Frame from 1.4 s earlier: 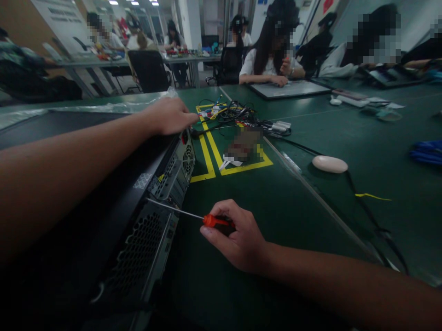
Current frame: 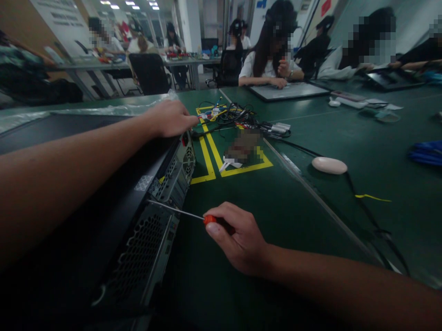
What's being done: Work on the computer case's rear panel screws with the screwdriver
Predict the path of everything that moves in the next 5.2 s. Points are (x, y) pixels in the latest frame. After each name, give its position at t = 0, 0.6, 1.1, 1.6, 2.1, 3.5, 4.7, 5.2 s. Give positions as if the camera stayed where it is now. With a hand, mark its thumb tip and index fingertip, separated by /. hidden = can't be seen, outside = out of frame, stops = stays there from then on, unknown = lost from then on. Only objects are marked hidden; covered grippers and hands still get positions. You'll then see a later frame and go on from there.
right hand: (208, 225)/(204, 227) (204, 232)/(212, 223) (203, 231)/(211, 223) (204, 232)/(209, 224) (207, 225)/(202, 227) (203, 232)/(210, 224) (204, 235)/(208, 219) (203, 232)/(214, 225)

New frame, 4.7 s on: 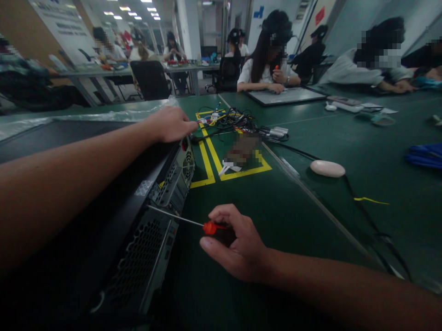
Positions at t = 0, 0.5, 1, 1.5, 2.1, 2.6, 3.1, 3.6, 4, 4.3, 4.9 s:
right hand: (204, 240)/(208, 223) (203, 237)/(213, 229) (203, 237)/(210, 229) (207, 230)/(203, 227) (203, 235)/(211, 227) (204, 236)/(209, 228) (206, 232)/(205, 230) (203, 237)/(211, 228) stops

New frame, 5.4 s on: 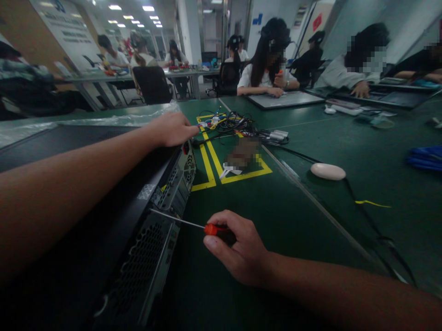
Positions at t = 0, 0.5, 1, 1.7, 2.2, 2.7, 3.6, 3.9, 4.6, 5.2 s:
red and black screwdriver: (207, 229) (206, 233) (211, 219) (210, 226) (213, 223) (210, 226) (212, 226) (212, 224) (213, 230) (210, 233)
left hand: (197, 130)/(186, 141) (196, 131)/(187, 143) (199, 132)/(188, 142) (197, 130)/(187, 140) (200, 129)/(184, 137) (200, 128)/(185, 139) (201, 126)/(185, 132) (198, 128)/(186, 138) unknown
right hand: (205, 239)/(208, 233) (202, 248)/(214, 236) (204, 230)/(210, 220) (213, 235)/(219, 229) (213, 234)/(213, 223) (209, 234)/(216, 227) (209, 234)/(214, 225) (212, 232)/(211, 226) (213, 241)/(220, 233) (210, 244)/(216, 239)

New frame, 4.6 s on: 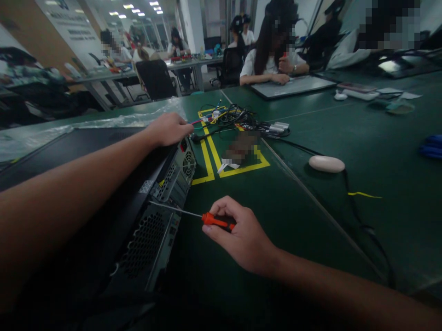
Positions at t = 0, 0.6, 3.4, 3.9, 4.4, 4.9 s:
red and black screwdriver: (204, 218) (202, 220) (198, 224) stops
right hand: (204, 228)/(210, 221) (203, 229)/(208, 226) (195, 234)/(199, 229) stops

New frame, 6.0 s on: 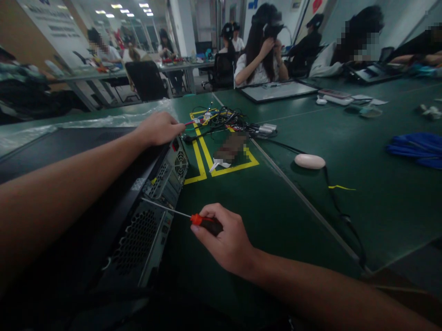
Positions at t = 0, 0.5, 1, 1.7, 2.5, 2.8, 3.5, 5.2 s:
red and black screwdriver: (193, 218) (194, 216) (195, 217) (196, 216) (195, 215) (196, 212) (196, 213) (199, 208)
right hand: (193, 226)/(198, 223) (197, 223)/(196, 221) (198, 224)/(199, 220) (197, 225)/(199, 220) (197, 222)/(198, 217) (199, 220)/(197, 215) (200, 221)/(201, 217) (200, 216)/(202, 211)

